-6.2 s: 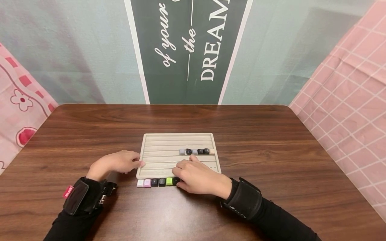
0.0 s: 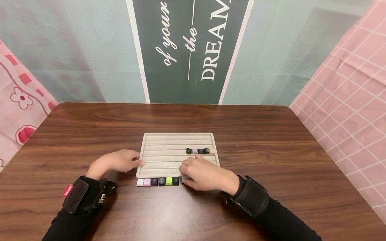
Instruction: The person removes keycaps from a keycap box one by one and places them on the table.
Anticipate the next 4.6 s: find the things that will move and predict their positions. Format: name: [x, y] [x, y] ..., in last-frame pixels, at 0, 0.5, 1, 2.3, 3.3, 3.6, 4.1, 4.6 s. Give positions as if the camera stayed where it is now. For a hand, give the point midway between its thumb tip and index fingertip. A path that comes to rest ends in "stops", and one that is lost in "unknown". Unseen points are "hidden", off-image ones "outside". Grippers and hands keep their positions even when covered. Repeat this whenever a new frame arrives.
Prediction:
right hand: [189, 182] [188, 184] [189, 183] [188, 184] [190, 178] [193, 171] [193, 159] [195, 154]

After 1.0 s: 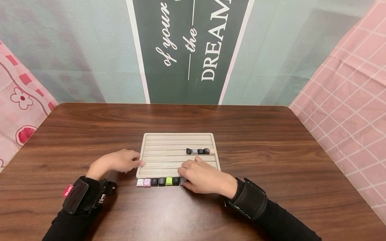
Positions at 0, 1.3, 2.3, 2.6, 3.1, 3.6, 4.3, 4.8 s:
right hand: [189, 183] [188, 184] [190, 178] [193, 171] [193, 159] [195, 154] stops

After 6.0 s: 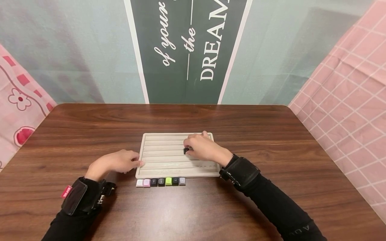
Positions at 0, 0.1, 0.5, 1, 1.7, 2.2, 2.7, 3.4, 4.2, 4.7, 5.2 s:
black keycap: [186, 151] [186, 151] [188, 151] [189, 157] [188, 170] [189, 175] [188, 180] stops
right hand: [190, 155] [190, 154] [192, 154] [192, 160] [194, 174] [194, 180] [194, 184] [195, 185] [195, 184] [194, 184] [195, 175]

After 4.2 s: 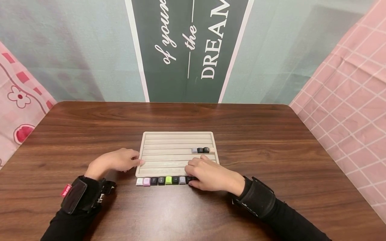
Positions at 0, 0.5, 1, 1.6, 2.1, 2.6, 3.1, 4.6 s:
right hand: [195, 183] [195, 183] [196, 175] [199, 161] [198, 155] stops

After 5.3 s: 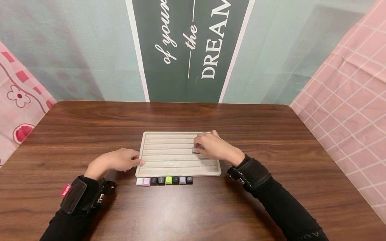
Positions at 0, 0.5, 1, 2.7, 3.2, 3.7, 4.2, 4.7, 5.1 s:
grey keycap: [195, 151] [196, 150] [198, 151] [197, 177] [196, 181] stops
right hand: [199, 153] [201, 153] [204, 154] [203, 182] stops

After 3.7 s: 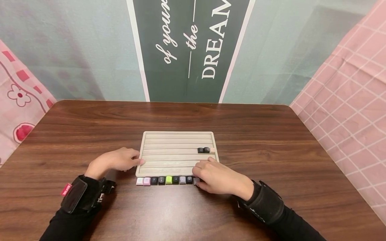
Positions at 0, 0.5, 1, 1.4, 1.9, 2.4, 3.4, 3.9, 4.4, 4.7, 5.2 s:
right hand: [202, 184] [202, 183] [202, 183] [202, 183] [203, 180] [205, 169] [204, 156] [203, 155] stops

